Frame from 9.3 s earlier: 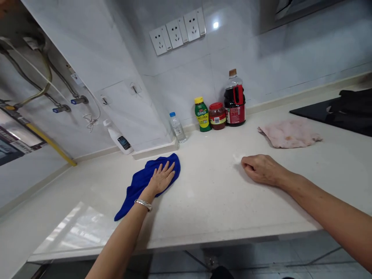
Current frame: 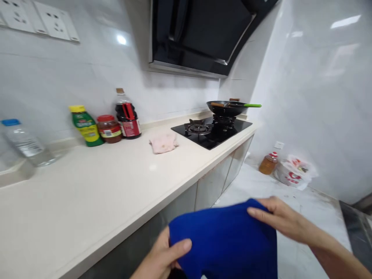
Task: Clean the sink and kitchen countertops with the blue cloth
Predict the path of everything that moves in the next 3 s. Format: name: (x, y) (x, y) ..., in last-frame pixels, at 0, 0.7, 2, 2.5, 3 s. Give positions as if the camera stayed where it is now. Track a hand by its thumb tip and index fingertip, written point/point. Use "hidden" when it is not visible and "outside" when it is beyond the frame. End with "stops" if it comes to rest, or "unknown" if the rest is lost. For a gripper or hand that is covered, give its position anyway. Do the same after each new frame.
blue cloth: (224, 240) (66, 193) (87, 206) (110, 178) (95, 171)
left hand: (189, 240)/(190, 225) (15, 198)/(19, 200) unknown
right hand: (248, 214)/(256, 225) (113, 169)/(124, 177) (71, 225)/(63, 211) (91, 183)/(98, 171) (68, 179)/(82, 167)

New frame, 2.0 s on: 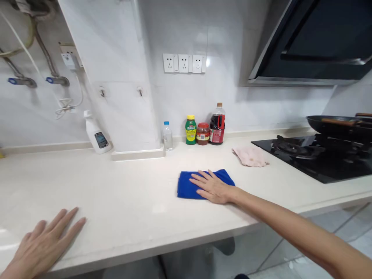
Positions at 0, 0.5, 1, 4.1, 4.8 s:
blue cloth: (203, 184) (206, 169) (194, 160) (107, 224) (212, 171)
right hand: (197, 194)/(189, 182) (195, 168)/(197, 160) (182, 160)/(186, 154) (87, 250)/(84, 231) (201, 175)/(198, 167)

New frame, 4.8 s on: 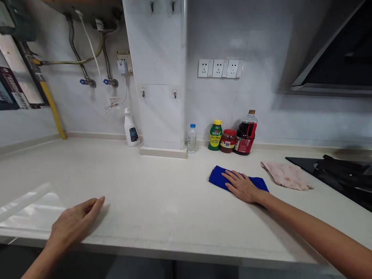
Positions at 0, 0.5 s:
blue cloth: (238, 181) (186, 169)
left hand: (103, 200)/(101, 210) (105, 203)/(96, 221)
right hand: (225, 184)/(222, 174) (175, 172)/(177, 164)

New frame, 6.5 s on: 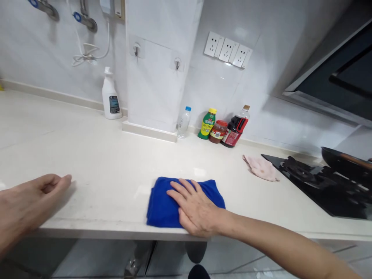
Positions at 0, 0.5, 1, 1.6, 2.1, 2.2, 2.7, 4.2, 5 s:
blue cloth: (183, 202) (137, 170) (178, 154) (204, 177) (200, 178) (198, 172) (170, 156) (78, 191) (158, 198)
right hand: (180, 214)/(168, 193) (129, 175)/(123, 164) (170, 153)/(168, 147) (197, 181)/(191, 169) (193, 184)/(185, 171) (189, 173)/(184, 162) (156, 153)/(160, 148) (32, 217)/(21, 198) (198, 172)/(187, 172)

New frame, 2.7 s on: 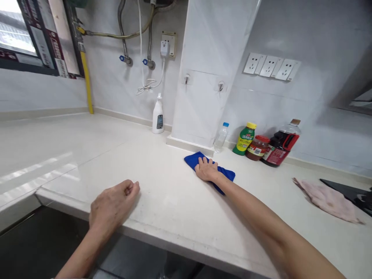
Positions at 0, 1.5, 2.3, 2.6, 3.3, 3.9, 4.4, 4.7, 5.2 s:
blue cloth: (209, 169) (144, 194) (208, 213) (207, 212) (215, 211) (205, 212) (235, 226) (240, 217) (131, 185)
left hand: (135, 184)/(129, 200) (101, 198)/(114, 214) (197, 202)/(191, 196) (223, 210)/(215, 199) (212, 230)/(215, 204) (229, 220)/(215, 197) (270, 253)/(245, 207) (273, 240)/(250, 203) (152, 193)/(154, 183)
right hand: (197, 165)/(199, 160) (119, 211)/(112, 193) (250, 192)/(236, 190) (254, 196)/(251, 202) (262, 245)/(267, 249) (252, 200)/(250, 206) (251, 190)/(249, 195) (255, 187)/(253, 192) (249, 190)/(247, 192)

